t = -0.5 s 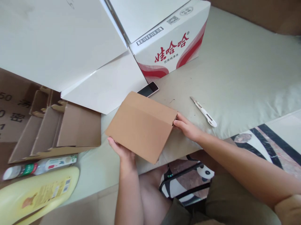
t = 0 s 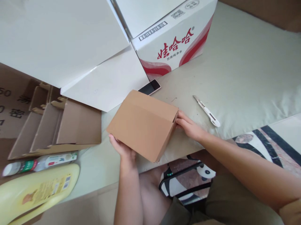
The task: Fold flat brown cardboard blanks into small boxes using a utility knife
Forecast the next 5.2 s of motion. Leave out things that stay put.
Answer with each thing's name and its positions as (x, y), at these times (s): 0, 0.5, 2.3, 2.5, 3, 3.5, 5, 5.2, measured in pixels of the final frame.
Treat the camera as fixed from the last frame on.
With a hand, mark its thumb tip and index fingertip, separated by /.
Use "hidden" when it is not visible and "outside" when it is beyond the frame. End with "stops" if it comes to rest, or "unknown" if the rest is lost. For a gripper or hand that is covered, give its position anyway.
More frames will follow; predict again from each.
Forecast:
small brown cardboard box: (143, 125) (148, 127) (157, 132) (156, 132) (153, 133) (121, 117) (124, 113) (127, 113)
white utility knife: (207, 112) (207, 112) (207, 112) (207, 112) (207, 112) (205, 109) (151, 149) (154, 150)
right hand: (174, 119)/(167, 118) (179, 117)/(168, 114) (186, 129)/(184, 126) (186, 129)/(186, 125) (187, 128)/(187, 118) (197, 120)/(199, 112) (146, 144)/(145, 143) (148, 145)/(147, 147)

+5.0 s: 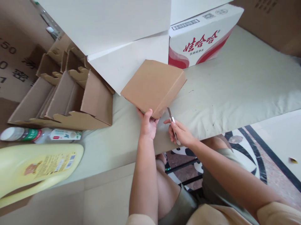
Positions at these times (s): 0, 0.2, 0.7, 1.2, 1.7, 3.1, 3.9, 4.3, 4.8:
small brown cardboard box: (154, 88) (156, 89) (155, 89) (156, 90) (160, 90) (155, 92) (175, 89) (140, 88) (140, 90)
white utility knife: (174, 127) (177, 127) (175, 129) (175, 129) (174, 129) (188, 112) (196, 113) (201, 114) (201, 114)
left hand: (151, 109)/(142, 101) (153, 109)/(140, 101) (153, 108)/(139, 102) (152, 108)/(139, 102) (153, 107)/(142, 101) (142, 108)/(143, 105) (146, 108)/(147, 101) (154, 109)/(142, 102) (150, 110)/(139, 106)
right hand: (170, 121)/(164, 123) (173, 121)/(167, 126) (171, 120)/(167, 130) (172, 121)/(168, 129) (171, 121)/(168, 129) (186, 117)/(183, 106) (197, 104)/(189, 89) (166, 114)/(159, 99) (160, 117)/(155, 103)

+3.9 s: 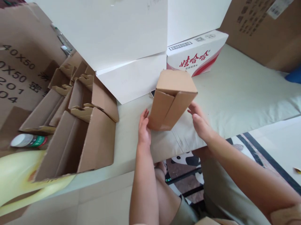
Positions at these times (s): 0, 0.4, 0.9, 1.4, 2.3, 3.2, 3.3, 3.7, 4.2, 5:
small brown cardboard box: (172, 100) (141, 99) (141, 101) (146, 103) (146, 108) (147, 107) stops
left hand: (146, 117)/(147, 111) (153, 118)/(142, 112) (149, 119)/(139, 115) (137, 120)/(130, 113) (126, 119)/(123, 126) (128, 118)/(129, 126) (128, 118)/(129, 126) (128, 118)/(130, 126) (128, 118)/(129, 126) (124, 119)/(129, 126)
right hand: (192, 114)/(184, 100) (164, 123)/(158, 109) (159, 126)/(154, 113) (165, 120)/(163, 101) (170, 126)/(170, 121) (173, 124)/(174, 126) stops

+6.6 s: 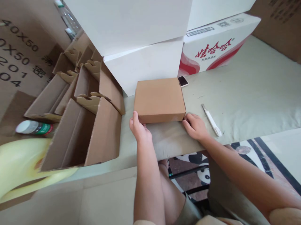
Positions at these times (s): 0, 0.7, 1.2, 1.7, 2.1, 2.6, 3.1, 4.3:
left hand: (135, 111)/(136, 115) (135, 112)/(137, 114) (133, 111)/(136, 117) (132, 115)/(134, 117) (134, 115)/(135, 122) (134, 115)/(134, 123) (134, 114)/(135, 121) (135, 114)/(136, 121)

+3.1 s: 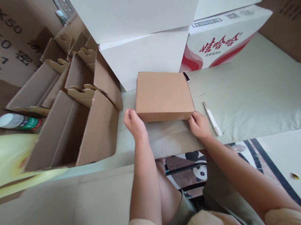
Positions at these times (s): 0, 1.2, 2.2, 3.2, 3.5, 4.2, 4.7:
left hand: (132, 110)/(133, 118) (134, 110)/(134, 118) (129, 113)/(129, 121) (147, 110)/(149, 108) (142, 116)/(145, 110) stops

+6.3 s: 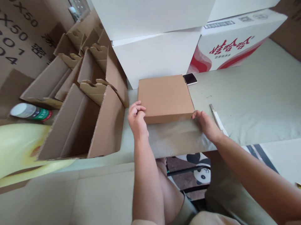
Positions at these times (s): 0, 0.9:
small brown cardboard box: (165, 99) (190, 88)
left hand: (142, 115)/(145, 112) (160, 109)/(170, 112)

